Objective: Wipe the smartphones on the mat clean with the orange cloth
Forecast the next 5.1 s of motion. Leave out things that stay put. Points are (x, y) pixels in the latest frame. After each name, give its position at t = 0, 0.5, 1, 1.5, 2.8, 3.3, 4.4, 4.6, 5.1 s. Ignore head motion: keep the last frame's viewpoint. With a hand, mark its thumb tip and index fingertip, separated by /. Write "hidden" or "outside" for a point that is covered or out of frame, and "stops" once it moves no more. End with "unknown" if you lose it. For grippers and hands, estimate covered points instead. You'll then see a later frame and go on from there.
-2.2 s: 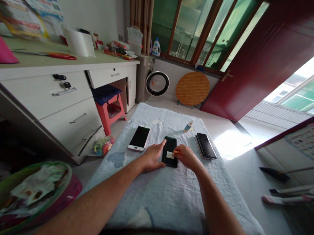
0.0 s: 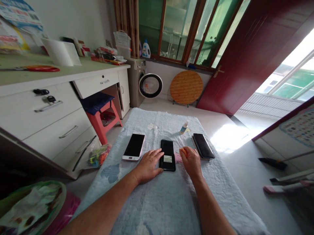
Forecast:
orange cloth: (184, 152) (187, 154) (189, 161) stops
black smartphone with a white label: (168, 155) (168, 155) (168, 155) (168, 154) (166, 149) (164, 154) (171, 150) (178, 147) (203, 143)
right hand: (181, 150)/(181, 153) (185, 155)/(185, 149) (172, 158)/(170, 156) (175, 156)/(173, 152) (167, 157)/(168, 148) (171, 156)/(170, 152) (173, 161)/(176, 144) (178, 157)/(183, 142) (202, 148)/(209, 140)

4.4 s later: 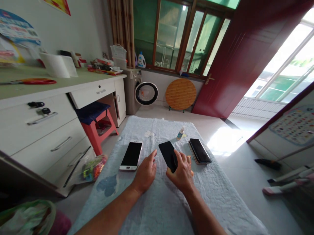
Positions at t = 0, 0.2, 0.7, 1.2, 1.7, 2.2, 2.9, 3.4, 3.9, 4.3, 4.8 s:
orange cloth: (186, 166) (186, 166) (186, 166) (186, 166) (186, 166) (186, 166) (186, 166) (186, 166) (184, 166) (183, 164) (180, 164)
black smartphone with a white label: (169, 157) (175, 153) (200, 148) (199, 149) (199, 148) (201, 150) stops
large white smartphone: (132, 155) (132, 155) (132, 155) (132, 155) (132, 155) (134, 154) (133, 154) (156, 160) (157, 164) (161, 169) (163, 168)
left hand: (154, 163)/(157, 150) (156, 167)/(160, 155) (156, 168)/(160, 157) (156, 168)/(161, 157) (157, 166)/(162, 159) (141, 154)/(133, 142) (138, 155)/(128, 144) (157, 167)/(155, 150) (161, 170)/(156, 156) (164, 191)/(161, 160) (165, 189)/(163, 161)
right hand: (171, 168)/(173, 150) (176, 163)/(180, 148) (199, 153)/(205, 145) (198, 154)/(204, 145) (197, 153)/(205, 146) (187, 157)/(187, 149) (184, 158)/(182, 153) (186, 159)/(182, 154) (180, 169)/(179, 160) (185, 167)/(181, 165) (180, 160)/(177, 160)

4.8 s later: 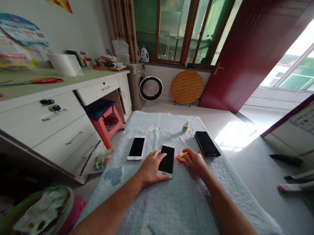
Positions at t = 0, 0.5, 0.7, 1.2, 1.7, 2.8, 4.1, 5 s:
orange cloth: (182, 157) (184, 157) (184, 156) (184, 156) (183, 158) (178, 160) (166, 159) (170, 148)
left hand: (169, 181)/(167, 155) (168, 180)/(167, 155) (169, 180)/(166, 155) (168, 180)/(167, 156) (172, 169)/(172, 151) (178, 172)/(182, 160) (170, 176)/(163, 158) (172, 174)/(164, 159)
right hand: (184, 154)/(181, 154) (186, 159)/(184, 156) (185, 154)/(183, 157) (185, 154)/(184, 156) (188, 156)/(183, 158) (177, 160)/(175, 157) (171, 163)/(163, 161) (173, 149)/(169, 150)

